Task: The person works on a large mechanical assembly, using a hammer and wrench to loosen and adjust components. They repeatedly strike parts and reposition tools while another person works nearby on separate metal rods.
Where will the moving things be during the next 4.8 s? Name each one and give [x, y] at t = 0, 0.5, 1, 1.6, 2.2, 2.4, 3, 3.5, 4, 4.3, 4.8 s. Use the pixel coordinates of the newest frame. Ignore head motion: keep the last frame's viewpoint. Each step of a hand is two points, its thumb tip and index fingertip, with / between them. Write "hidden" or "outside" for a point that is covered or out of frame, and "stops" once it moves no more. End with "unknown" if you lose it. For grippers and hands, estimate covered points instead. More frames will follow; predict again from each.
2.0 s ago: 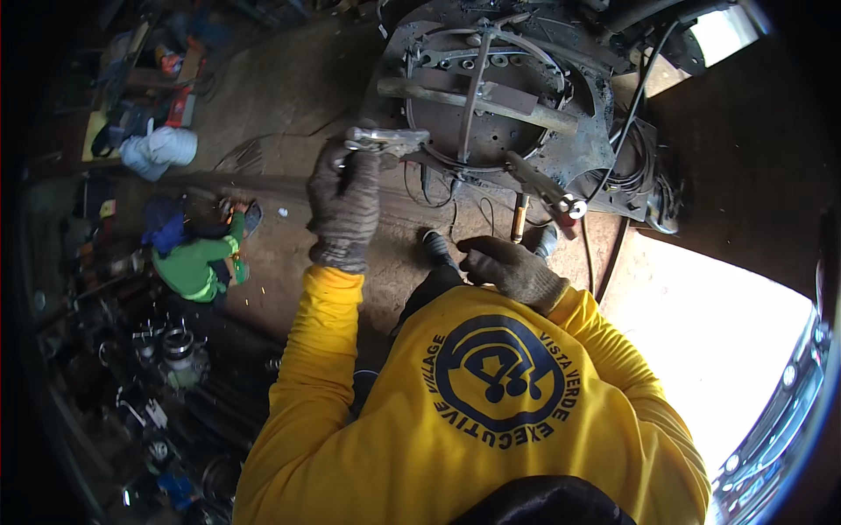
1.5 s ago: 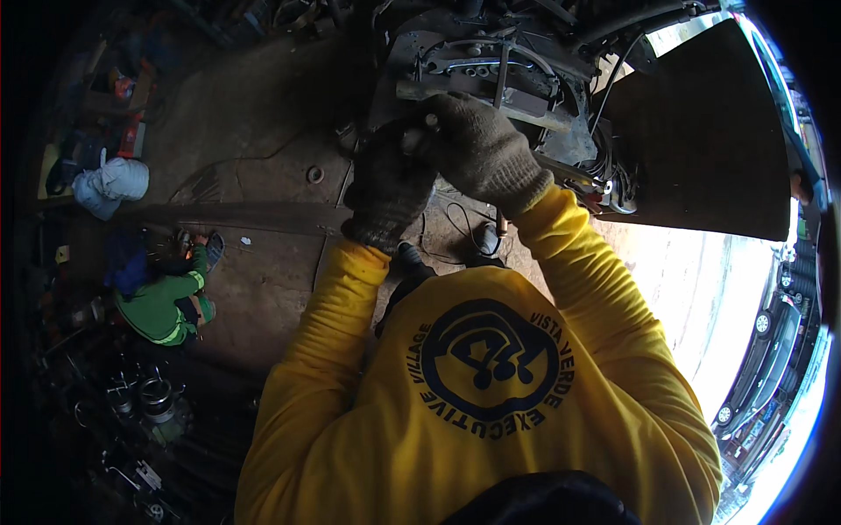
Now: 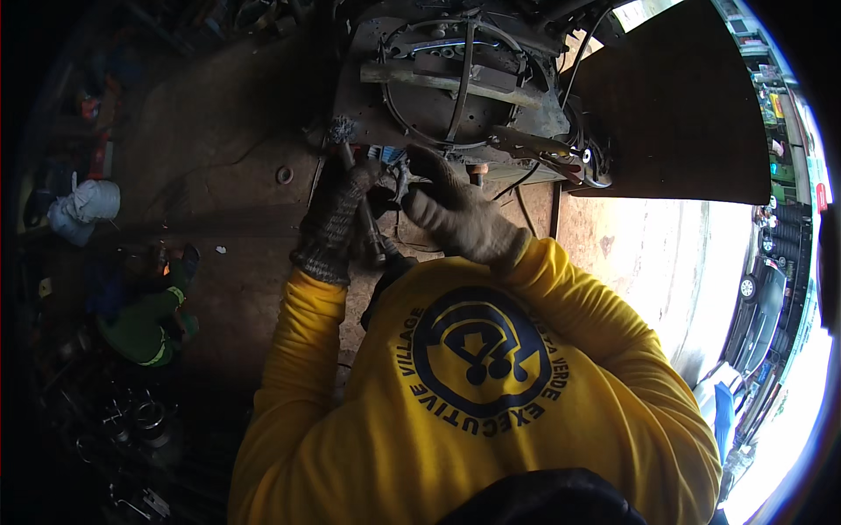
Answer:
silver locking pliers: [401, 177] [431, 179] [442, 183] [459, 178] [420, 178] [408, 173] [391, 154] [383, 148] [378, 140] [386, 134] [396, 132]
left hand: [371, 166]/[375, 147] [429, 143]/[417, 128] [394, 109]/[357, 91] [396, 114]/[367, 100] [392, 114]/[362, 98] [399, 115]/[368, 98] [408, 114]/[383, 106] [406, 114]/[384, 100] [411, 120]/[391, 103] [409, 118]/[389, 102] [408, 115]/[389, 87]
right hand: [394, 223]/[393, 162] [424, 230]/[399, 200] [453, 233]/[421, 192] [462, 223]/[435, 178] [434, 156]/[406, 166] [428, 154]/[399, 162] [398, 146]/[381, 151] [430, 107]/[381, 112] [397, 132]/[371, 156] [403, 128]/[375, 144] [381, 183]/[388, 135]

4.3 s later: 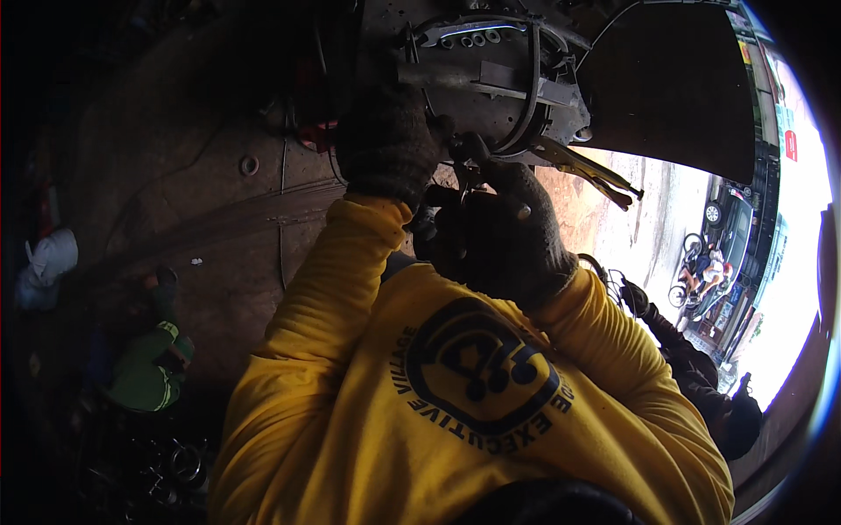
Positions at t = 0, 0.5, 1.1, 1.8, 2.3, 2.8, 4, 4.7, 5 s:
silver locking pliers: [467, 177] [470, 169] [484, 176] [473, 170] stops
left hand: [442, 122]/[414, 100] [445, 120]/[418, 85] [449, 122]/[419, 94] [402, 127]/[377, 108] [346, 120]/[329, 106] [337, 118]/[327, 102] [364, 271]/[357, 261] [436, 289]/[425, 285] [418, 263]/[410, 257]
right hand: [483, 168]/[453, 188] [457, 228]/[456, 169] [443, 226]/[460, 156] [530, 250]/[514, 250] [507, 255]/[495, 258] [498, 261]/[487, 265] [519, 207]/[515, 210] [523, 170]/[524, 184] [543, 180]/[544, 190]

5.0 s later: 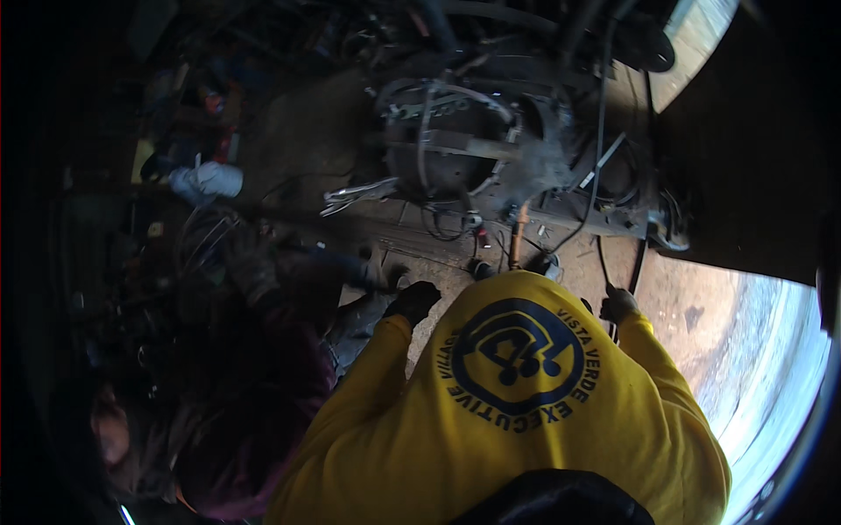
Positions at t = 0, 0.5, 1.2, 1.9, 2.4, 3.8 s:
left hand: [436, 304]/[435, 298] [431, 322]/[432, 314] [417, 325]/[415, 321] [476, 314]/[469, 312] [475, 301]/[467, 300] [497, 307]/[493, 309]
right hand: [607, 282]/[606, 292] [583, 277]/[586, 282] [583, 297]/[586, 294] [618, 247]/[625, 260] [624, 250]/[623, 239] [620, 232]/[621, 245]

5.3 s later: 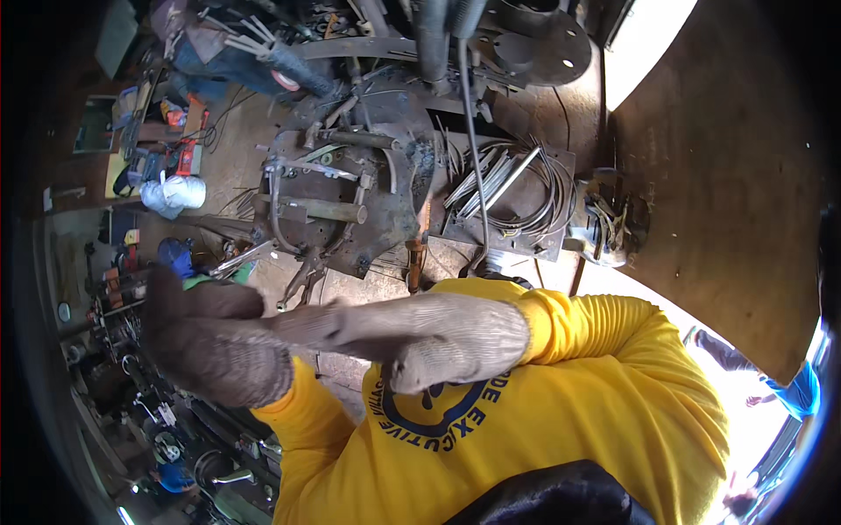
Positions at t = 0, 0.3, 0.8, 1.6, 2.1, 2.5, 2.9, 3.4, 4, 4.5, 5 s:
grey knit work glove: [407, 335] [416, 317] [138, 253] [266, 135] stops
short curved metal bar: [357, 138] [357, 138] [357, 138] [357, 138] [357, 138] [345, 142] [384, 95] [388, 89] [356, 102] [328, 115] [328, 115]
steel washer: hidden hidden hidden hidden hidden hidden [313, 169] [313, 169] [313, 169] [313, 169] [306, 198]
left hand: [181, 326]/[181, 278] [176, 303]/[176, 255] [92, 272]/[98, 259] [254, 138]/[254, 117] [221, 219]/[225, 213] [285, 320]/[288, 314] [353, 339]/[355, 338] [345, 318]/[352, 318] [273, 251]/[275, 247] [284, 239]/[294, 233] [304, 255]/[302, 251]
right hand: [388, 391]/[304, 320] [422, 353]/[364, 320] [502, 226]/[493, 214] [481, 270]/[491, 257] [381, 145]/[392, 127] [352, 152]/[367, 141] [392, 105]/[405, 96] [397, 100]/[399, 83] [336, 142]/[331, 135] [354, 156]/[350, 146] [305, 197]/[306, 196]

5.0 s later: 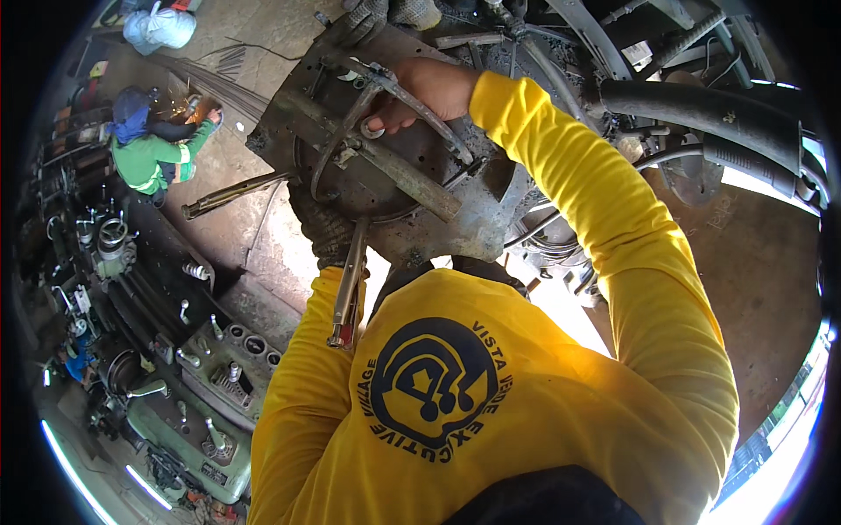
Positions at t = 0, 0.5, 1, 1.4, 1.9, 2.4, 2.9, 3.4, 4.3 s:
steel washer: [373, 127] [357, 141] [362, 141] [362, 141] hidden hidden hidden hidden hidden
steel washer: [359, 83] [359, 83] [359, 83] [359, 83] [359, 136] stops
left hand: [316, 183]/[309, 168] [359, 194]/[307, 175] [361, 195]/[302, 177] [352, 193]/[312, 179] [337, 184]/[311, 175] [342, 187]/[317, 179] [345, 188]/[320, 179] [346, 191]/[322, 182] [350, 197]/[323, 183]
right hand: [370, 123]/[365, 115] [351, 144]/[342, 137] [388, 67]/[375, 57] [397, 83]/[382, 76] [360, 143]/[352, 138] [420, 85]/[403, 77] [446, 106]/[432, 96] [419, 110]/[409, 104] [368, 114]/[343, 106]

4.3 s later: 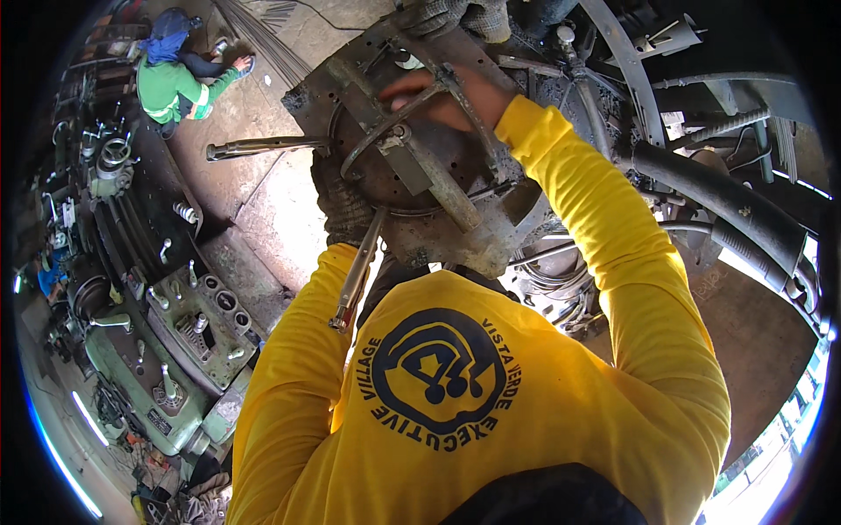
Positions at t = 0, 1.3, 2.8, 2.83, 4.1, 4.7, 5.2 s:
steel hex nut: hidden [398, 129] [422, 130] [424, 131] [405, 135] stops
left hand: [362, 181]/[339, 160] [351, 165]/[334, 150] [342, 151]/[337, 143] [341, 150]/[336, 142] [343, 162]/[340, 147] [338, 157]/[335, 147] [350, 164]/[337, 144]
right hand: [412, 107]/[390, 93] [399, 134]/[388, 122] [430, 133]/[414, 124] [430, 133]/[415, 124] [412, 141]/[402, 122] [411, 140]/[400, 123] [405, 141]/[396, 127]

